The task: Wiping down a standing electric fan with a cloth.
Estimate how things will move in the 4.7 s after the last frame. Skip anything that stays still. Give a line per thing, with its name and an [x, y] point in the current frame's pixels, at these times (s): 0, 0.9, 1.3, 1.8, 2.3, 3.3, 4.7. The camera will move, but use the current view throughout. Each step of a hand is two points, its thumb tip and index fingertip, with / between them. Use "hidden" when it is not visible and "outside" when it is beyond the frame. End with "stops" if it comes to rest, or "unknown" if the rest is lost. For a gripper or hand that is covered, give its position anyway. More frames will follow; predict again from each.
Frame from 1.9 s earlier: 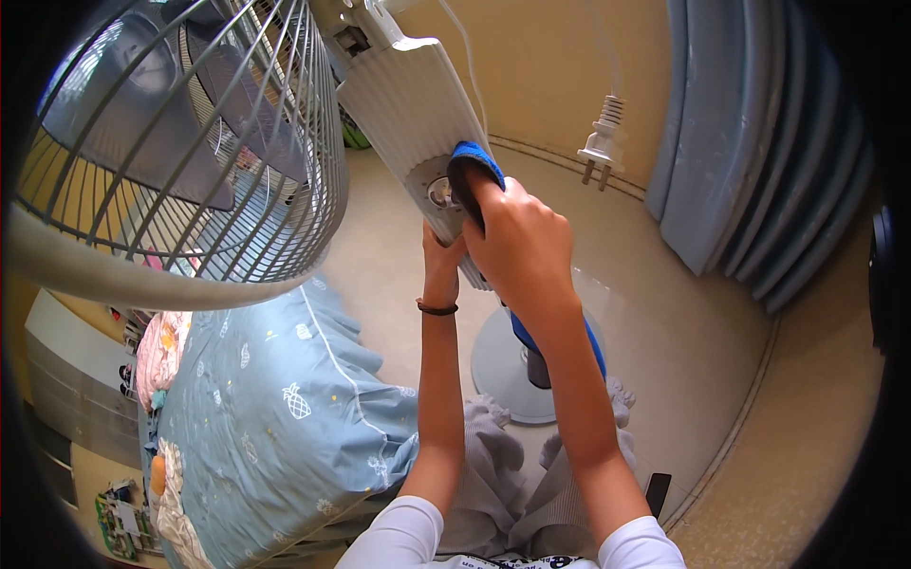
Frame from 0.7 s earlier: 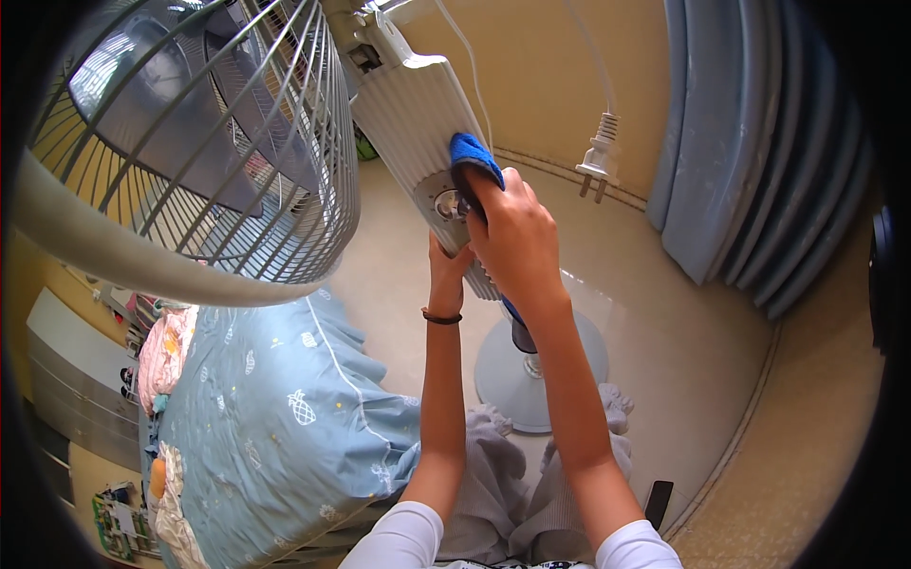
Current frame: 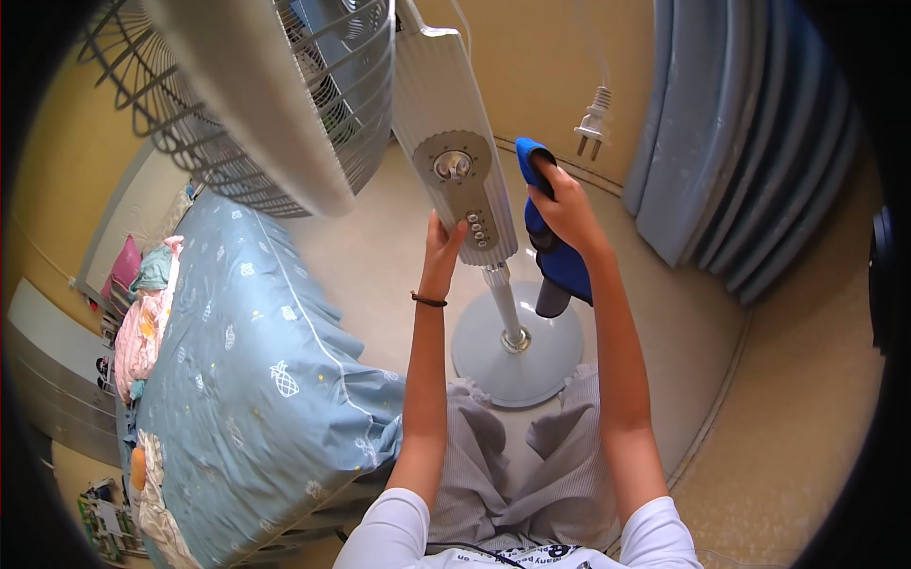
blue cloth with black trim: [552, 242] [483, 174] [505, 281] [499, 286] [499, 280] [500, 277] [506, 258]
white standing electric fan: [450, 154] [467, 167] [473, 174] [459, 181] [453, 179] [455, 178] [462, 178]
left hand: [464, 221]/[459, 204] [498, 251]/[463, 222] [496, 251]/[459, 219] [480, 231]/[429, 185] [470, 219]/[450, 172] [474, 220]/[454, 176] [473, 221]/[445, 178]
right hand: [533, 186]/[530, 157] [480, 204]/[483, 183] [483, 210]/[490, 186] [481, 216]/[488, 191] [474, 207]/[480, 177] [478, 200]/[481, 178] [497, 196]/[502, 178]

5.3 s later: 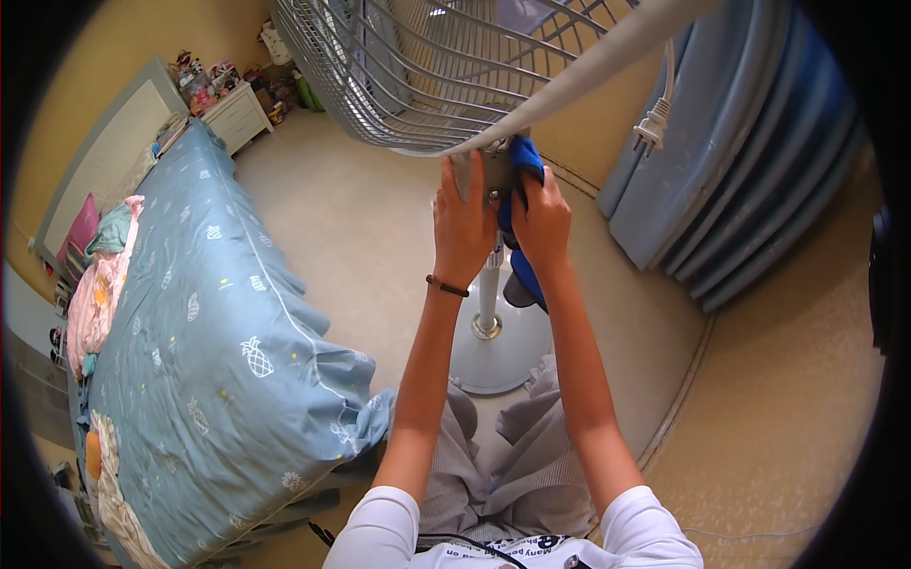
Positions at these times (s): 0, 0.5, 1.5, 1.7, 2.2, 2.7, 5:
blue cloth with black trim: [522, 168] [535, 157] [512, 261] [515, 267] [489, 171] [524, 173] [511, 262]
left hand: [493, 205]/[470, 153] [495, 202]/[459, 152] [489, 204]/[478, 151] [486, 206]/[479, 151] [497, 204]/[484, 164] [493, 202]/[474, 150] [497, 203]/[448, 152]
right hand: [516, 190]/[519, 173] [525, 188]/[530, 169] [512, 176]/[518, 152] [501, 174]/[505, 151] [486, 194]/[488, 177] [516, 199]/[524, 178] [511, 169]/[520, 150]

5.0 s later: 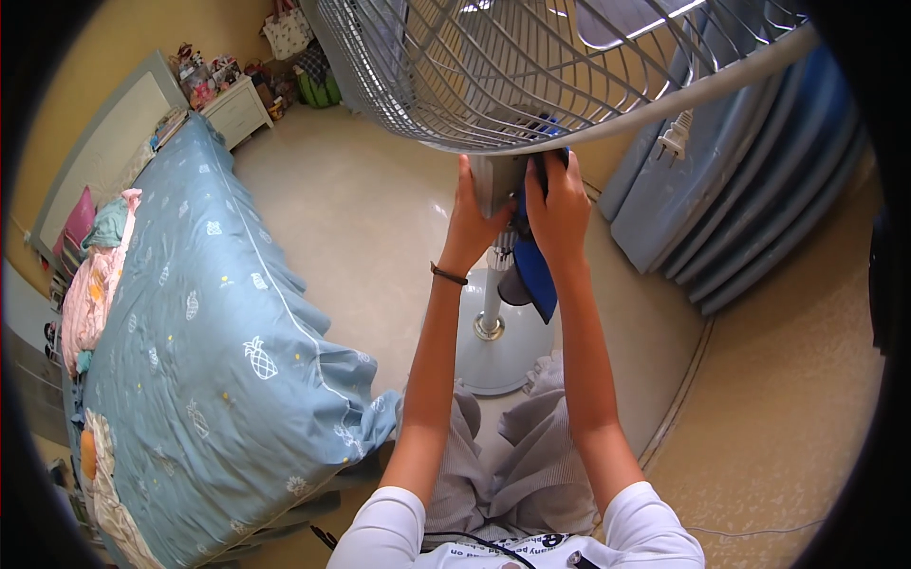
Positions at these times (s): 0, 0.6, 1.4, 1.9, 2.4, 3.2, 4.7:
blue cloth with black trim: [530, 265] [532, 275] [525, 185] [504, 168] [525, 197] [540, 286] [516, 270]
left hand: [514, 205]/[467, 152] [515, 208]/[469, 156] [512, 214]/[468, 159] [519, 226]/[474, 167] [519, 229]/[474, 165] [511, 237]/[475, 180] [514, 205]/[480, 176]
right hand: [532, 172]/[541, 154] [514, 176]/[518, 156] [526, 213]/[526, 198] [507, 190]/[501, 175] [526, 225]/[526, 209] [538, 225]/[539, 211] [527, 208]/[529, 206]

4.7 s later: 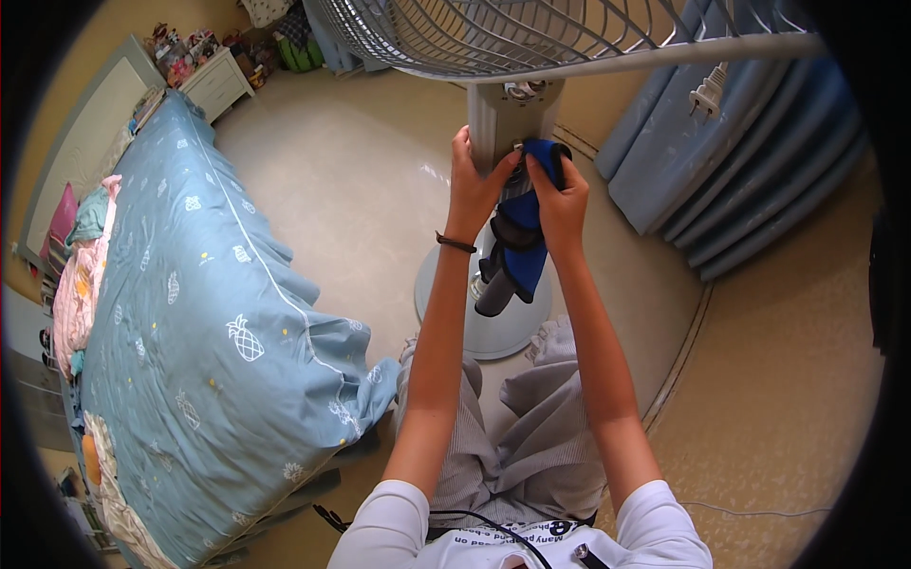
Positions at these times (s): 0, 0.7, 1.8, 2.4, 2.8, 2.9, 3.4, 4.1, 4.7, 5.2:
blue cloth with black trim: [520, 228] [524, 151] [521, 235] [531, 167] [529, 172] [524, 169] [517, 167] [521, 171] [507, 250] [519, 233]
left hand: [516, 156]/[476, 127] [511, 156]/[474, 127] [515, 177]/[478, 126] [514, 175]/[477, 127] [514, 176]/[478, 129] [513, 175]/[478, 129] [509, 173]/[477, 129] [513, 177]/[475, 128] [508, 172]/[473, 125] [504, 172]/[468, 126]
right hand: [531, 159]/[532, 157] [515, 161]/[521, 146] [525, 167]/[535, 162] [521, 171]/[532, 167] [523, 190]/[526, 180] [520, 190]/[524, 174] [508, 182]/[516, 165] [518, 188]/[525, 178] [526, 183]/[525, 183] [523, 180]/[531, 177]

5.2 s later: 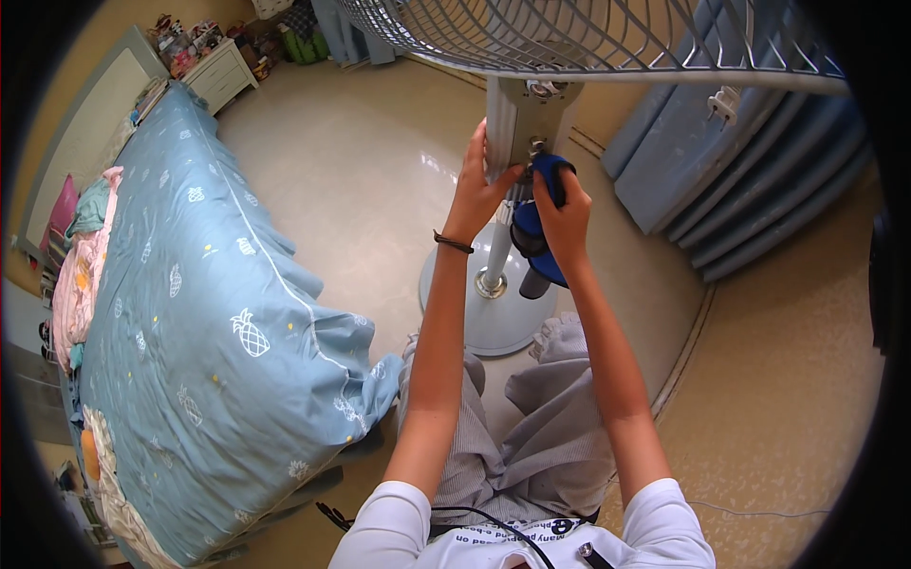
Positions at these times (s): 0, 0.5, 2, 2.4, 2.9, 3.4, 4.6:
blue cloth with black trim: [534, 230] [533, 174] [539, 242] [532, 183] [554, 255] [544, 191] [519, 238]
left hand: [520, 169]/[484, 122] [515, 172]/[488, 122] [520, 174]/[485, 120] [518, 179]/[486, 121] [524, 180]/[488, 122] [516, 188]/[491, 131] [513, 199]/[505, 163]
right hand: [539, 177]/[547, 175] [527, 192]/[535, 177] [535, 196]/[545, 192] [527, 204]/[533, 188] [549, 207]/[558, 190] [537, 207]/[538, 196] [523, 249]/[521, 245]

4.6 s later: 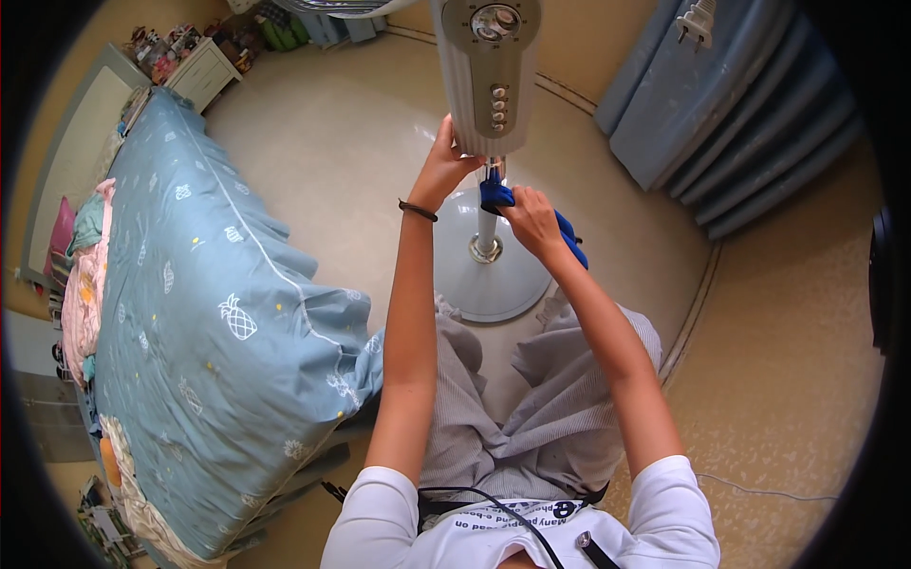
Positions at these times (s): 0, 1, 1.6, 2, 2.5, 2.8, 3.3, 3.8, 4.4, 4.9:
blue cloth with black trim: [501, 198] [519, 229] [551, 176] [560, 171] [547, 89] [549, 99] [467, 171] [569, 158] [557, 187] [552, 153]
white standing electric fan: [490, 57] [488, 55] [511, 51] [512, 53] [506, 59] [500, 57] [393, 51] [504, 54] [533, 69] [476, 54]
left hand: [485, 156]/[474, 121] [504, 132]/[453, 96] [489, 124]/[475, 107] [514, 136]/[471, 110] [531, 143]/[468, 126] [507, 146]/[471, 104] [421, 59]/[432, 53] [454, 12]/[490, 17] [467, 27]/[486, 33] [453, 28]/[473, 30]
right hand: [506, 209]/[504, 205] [481, 139]/[526, 105] [462, 102]/[546, 88] [472, 110]/[548, 87] [482, 123]/[538, 80] [481, 120]/[540, 83] [434, 82]/[518, 55] [473, 88]/[542, 55] [505, 111]/[506, 79] [461, 39]/[522, 22]

